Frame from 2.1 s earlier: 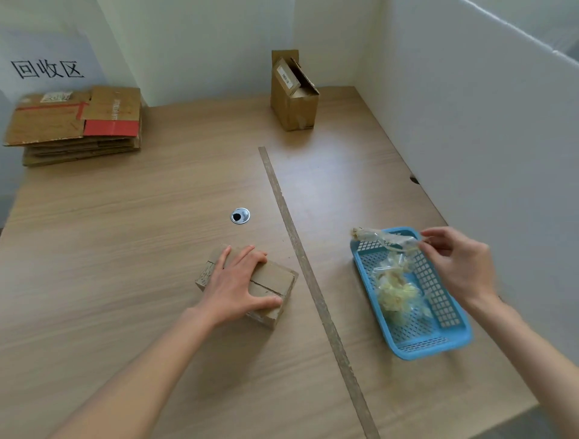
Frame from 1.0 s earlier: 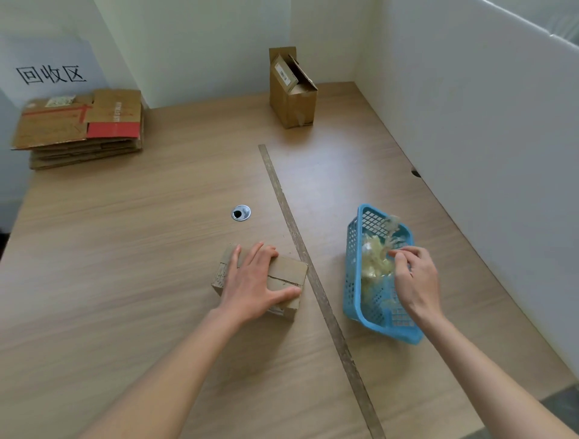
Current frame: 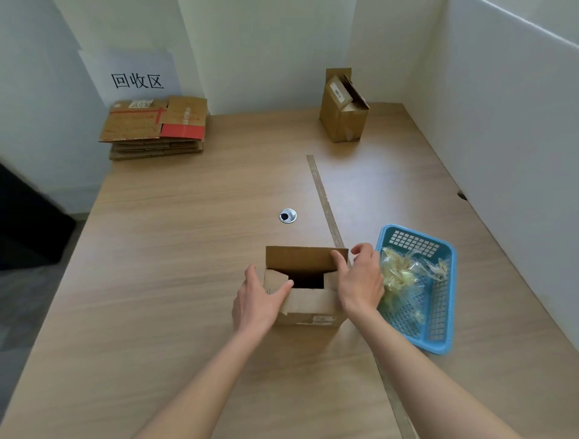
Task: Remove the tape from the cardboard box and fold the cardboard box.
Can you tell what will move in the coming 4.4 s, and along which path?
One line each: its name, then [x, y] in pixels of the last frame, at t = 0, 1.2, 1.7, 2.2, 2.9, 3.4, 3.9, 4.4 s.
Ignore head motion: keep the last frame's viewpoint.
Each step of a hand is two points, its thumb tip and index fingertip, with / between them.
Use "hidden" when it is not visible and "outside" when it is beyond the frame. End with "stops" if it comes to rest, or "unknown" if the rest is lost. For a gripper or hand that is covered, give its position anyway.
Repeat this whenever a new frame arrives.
small light brown cardboard box: [306, 288] [258, 283] [262, 277] [260, 279] [262, 279] [269, 312] [261, 317] [259, 326]
left hand: [290, 279]/[251, 265] [215, 331]/[229, 295] [240, 278]/[223, 266] [246, 278]/[236, 250] [245, 277]/[243, 259] [240, 308]/[246, 269] [229, 296]/[210, 276] [258, 324]/[244, 292]
right hand: [337, 250]/[353, 254] [323, 316]/[299, 298] [290, 265]/[298, 247] [284, 273]/[275, 255] [287, 278]/[277, 246] [289, 295]/[291, 253] [287, 292]/[286, 253] [266, 315]/[269, 283]

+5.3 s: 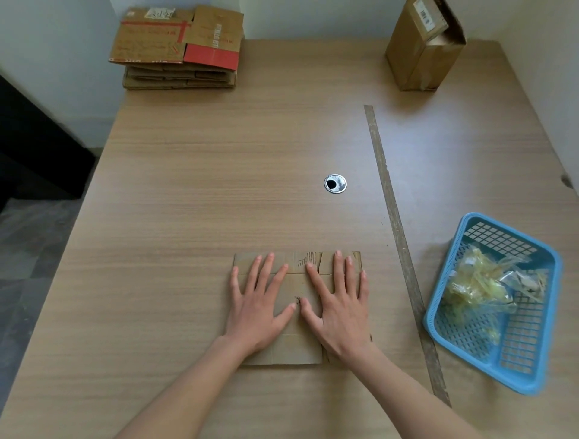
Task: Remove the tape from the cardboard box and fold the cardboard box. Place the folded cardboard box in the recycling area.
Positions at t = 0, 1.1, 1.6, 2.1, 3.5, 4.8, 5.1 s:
small light brown cardboard box: [298, 308] [203, 276] outside outside [186, 49] [185, 48] [185, 37]
left hand: [293, 304]/[283, 263] [171, 298]/[122, 248] outside outside [154, 20]/outside [160, 17]/[166, 1] outside
right hand: [304, 300]/[314, 264] [209, 293]/[225, 235] outside outside [182, 26]/[202, 7] [172, 4]/outside outside

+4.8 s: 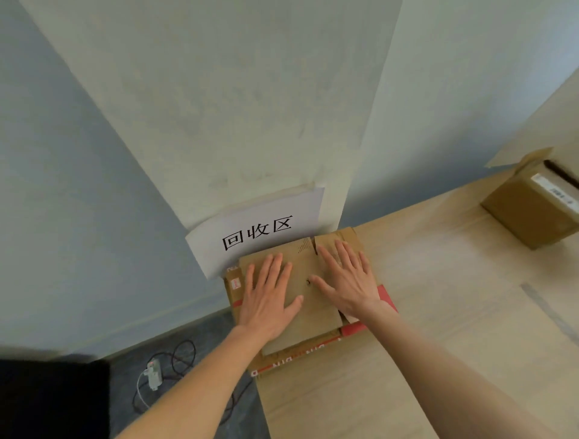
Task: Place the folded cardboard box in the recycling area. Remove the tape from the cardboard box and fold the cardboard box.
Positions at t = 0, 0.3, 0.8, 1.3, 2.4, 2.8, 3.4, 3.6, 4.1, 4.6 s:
small light brown cardboard box: [303, 288] [296, 275] stops
brown cardboard box with barcode label: [536, 202] [536, 202] [536, 202] [536, 202] [536, 202] [536, 202] [536, 202] [538, 203] outside outside
left hand: [300, 293]/[285, 258] [308, 350]/[286, 298] unknown
right hand: [313, 274]/[321, 242] [338, 343]/[352, 291] unknown

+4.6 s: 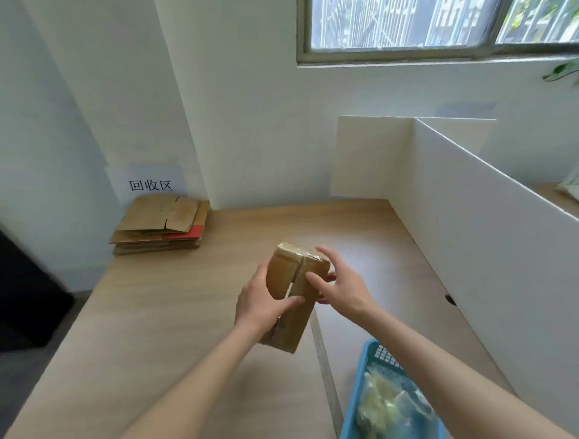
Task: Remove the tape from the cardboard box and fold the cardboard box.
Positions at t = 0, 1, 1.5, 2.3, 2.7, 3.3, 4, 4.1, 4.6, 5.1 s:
brown cardboard box with barcode label: [292, 295] outside outside outside outside outside outside outside outside outside
yellowish strip of packing tape: [295, 276] outside outside outside outside outside outside outside outside outside
left hand: [305, 301]/[278, 260] outside/[257, 400] outside outside outside outside outside outside outside outside
right hand: [307, 276]/[316, 248] outside outside outside outside outside outside outside outside outside

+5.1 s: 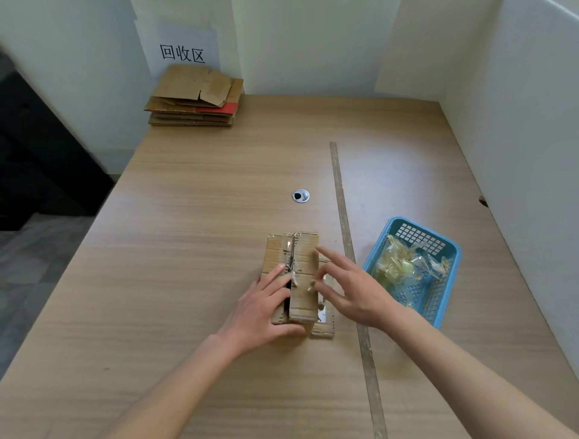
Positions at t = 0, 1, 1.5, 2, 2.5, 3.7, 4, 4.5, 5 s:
brown cardboard box with barcode label: [293, 279] [291, 311] [291, 309] [295, 312] [294, 311] [290, 320] stops
yellowish strip of packing tape: [303, 282] [355, 262] [334, 279] [354, 286] [355, 307] [335, 292] [335, 292] [354, 288] [396, 281]
left hand: [306, 323]/[293, 293] [271, 337]/[280, 266] [325, 322]/[293, 264] [319, 327]/[297, 269] [319, 326]/[296, 268] [308, 339]/[302, 277] [309, 340]/[302, 277] [307, 342]/[303, 279] [311, 336]/[304, 276]
right hand: [315, 284]/[318, 283] [377, 231]/[378, 231] [329, 277]/[337, 281] [371, 274]/[368, 272] [396, 289]/[388, 265] [332, 289]/[334, 289] [338, 305]/[334, 292] [369, 260]/[362, 255] [412, 297]/[410, 292]

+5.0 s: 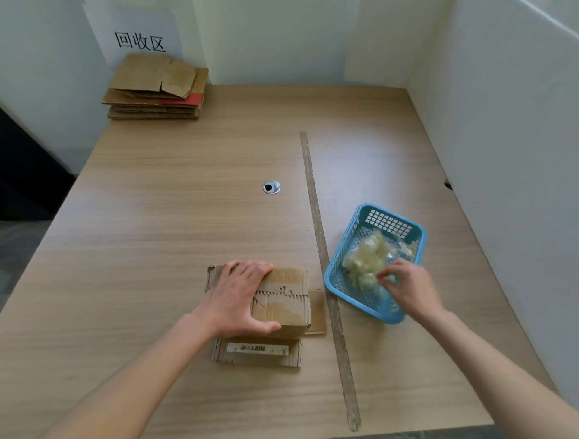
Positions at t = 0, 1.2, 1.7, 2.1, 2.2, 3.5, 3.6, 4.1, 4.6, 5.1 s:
brown cardboard box with barcode label: [261, 309] [258, 303] [266, 311] [259, 260] [251, 255] [256, 297] [260, 302] [256, 315] [237, 314] [226, 335]
yellowish strip of packing tape: [365, 267] [371, 255] stops
left hand: [280, 327]/[272, 268] [243, 280]/[207, 257] [249, 304]/[218, 260] [196, 280]/[173, 235] [195, 284]/[176, 233] [239, 286]/[216, 274] [241, 289]/[219, 276] [236, 296]/[215, 279] [204, 299]/[198, 269] [209, 300]/[223, 267]
right hand: [380, 281]/[378, 276] [285, 288]/[302, 273] [272, 316]/[302, 259] [327, 258]/[307, 220] [327, 251]/[297, 220] [255, 254]/[264, 227] [234, 238]/[252, 226] [212, 254]/[245, 258] [254, 261]/[244, 250] [262, 284]/[253, 278]

